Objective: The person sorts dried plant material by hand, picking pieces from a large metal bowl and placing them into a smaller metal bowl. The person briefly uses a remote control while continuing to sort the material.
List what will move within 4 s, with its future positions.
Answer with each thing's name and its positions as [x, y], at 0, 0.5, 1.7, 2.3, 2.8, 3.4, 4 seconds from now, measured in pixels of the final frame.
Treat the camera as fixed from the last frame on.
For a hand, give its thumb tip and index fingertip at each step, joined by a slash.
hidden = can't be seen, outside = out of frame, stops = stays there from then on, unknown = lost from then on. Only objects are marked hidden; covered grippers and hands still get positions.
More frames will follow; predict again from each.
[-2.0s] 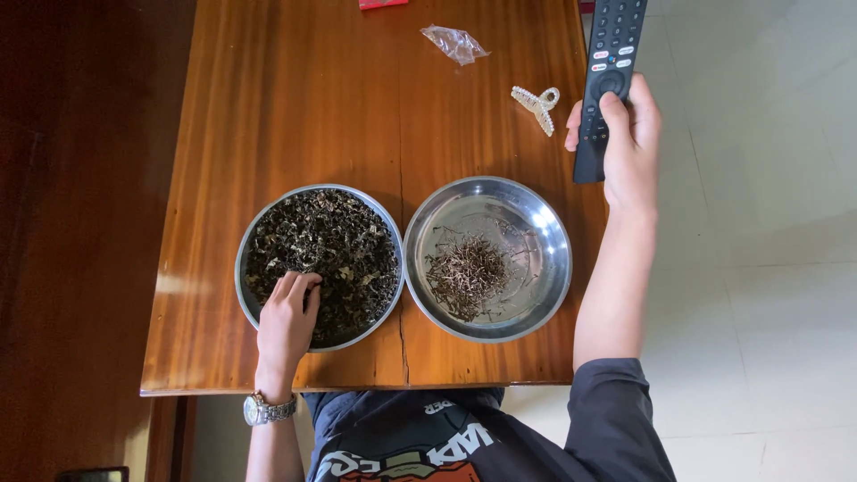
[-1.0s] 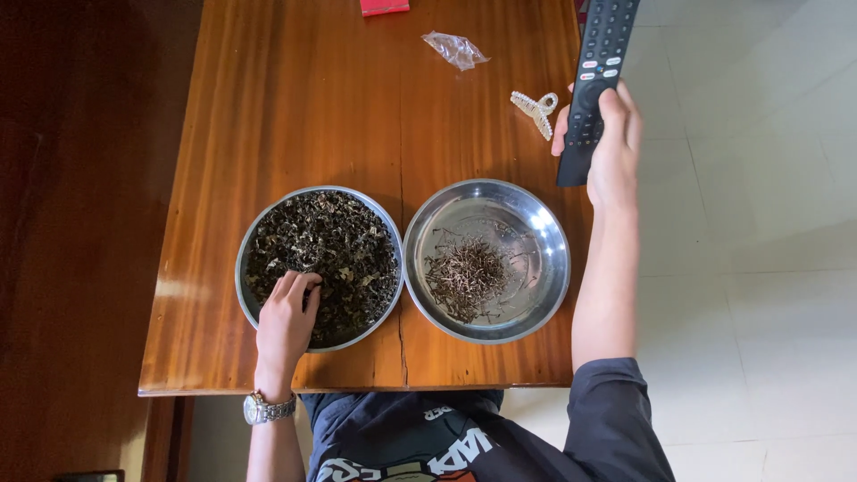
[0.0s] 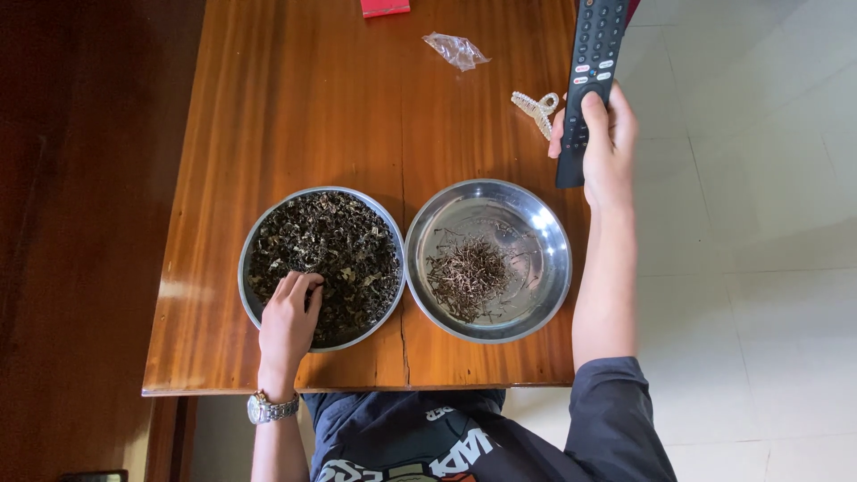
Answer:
black remote control: [591, 78] [587, 76] [595, 73] [597, 76] [594, 78] [674, 63] [718, 68]
right hand: [589, 90]/[575, 107] [577, 105]/[581, 102] [585, 99]/[583, 106] [590, 105]/[585, 105] [589, 107]/[582, 106] [675, 100]/[668, 99] [716, 113]/[709, 98]

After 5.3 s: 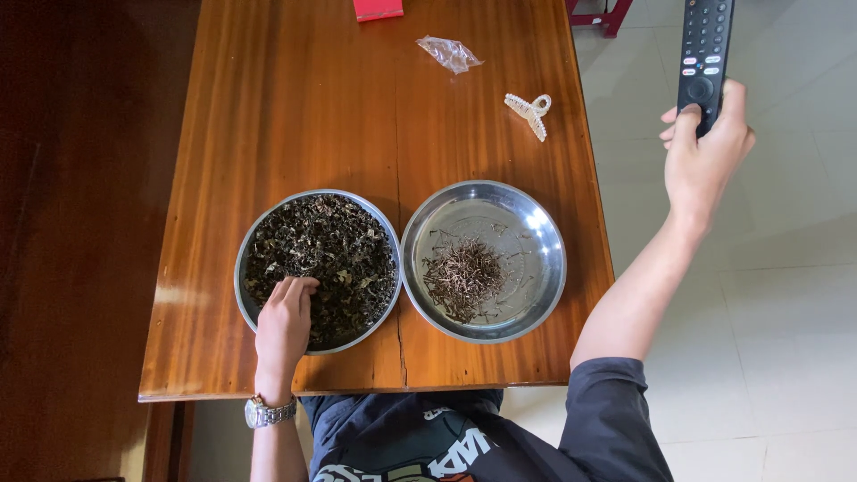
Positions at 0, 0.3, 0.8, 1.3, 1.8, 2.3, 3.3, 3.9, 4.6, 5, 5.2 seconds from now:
black remote control: [702, 67] [701, 68] [702, 67] [702, 69] [700, 69] [696, 70] [689, 67] [690, 65] [682, 67] stops
left hand: [306, 289]/[316, 285] [310, 293]/[313, 281] [326, 293]/[311, 276] [321, 293]/[322, 270] [330, 283]/[318, 252] [334, 290]/[331, 250] [322, 272]/[322, 267] [325, 281]/[324, 267] [329, 306]/[326, 273] [306, 288]/[318, 273] [302, 283]/[313, 265]
right hand: [699, 115]/[693, 98] [698, 114]/[695, 99] [698, 116]/[696, 100] [698, 118]/[697, 108] [696, 115]/[695, 108] [694, 117]/[691, 108] [690, 113]/[685, 103] [688, 109]/[686, 101] stops

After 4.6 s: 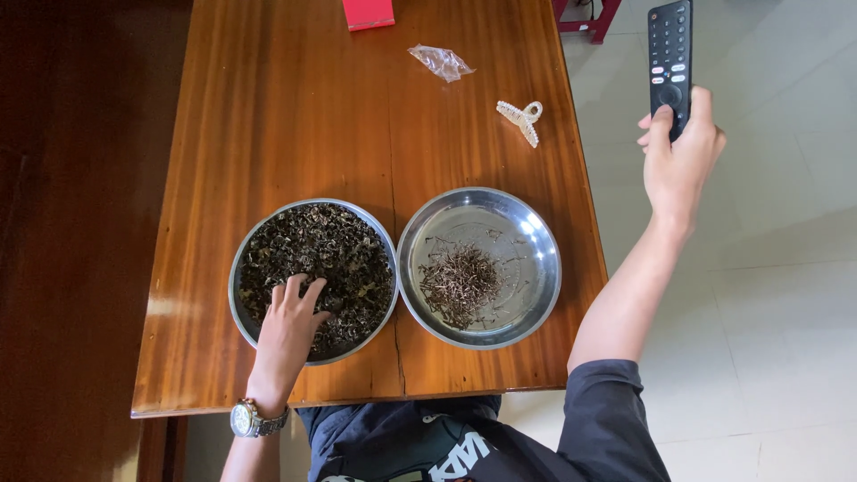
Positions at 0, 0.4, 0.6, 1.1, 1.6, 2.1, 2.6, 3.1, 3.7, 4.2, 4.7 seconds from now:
left hand: [325, 313]/[322, 280] [302, 295]/[313, 280] [298, 290]/[309, 272] [313, 297]/[308, 280] [328, 316]/[323, 286] [316, 305]/[318, 296] [312, 296]/[315, 286] [335, 309]/[324, 285] [323, 301]/[320, 296] [325, 296]/[315, 300] [341, 298]/[339, 265]
right hand: [670, 115]/[667, 108] [670, 114]/[666, 107] [670, 114]/[666, 108] [672, 114]/[667, 105] [667, 111]/[664, 106] [668, 102]/[663, 113] [670, 102]/[665, 114] [670, 102]/[664, 114] [678, 99]/[665, 123] stops

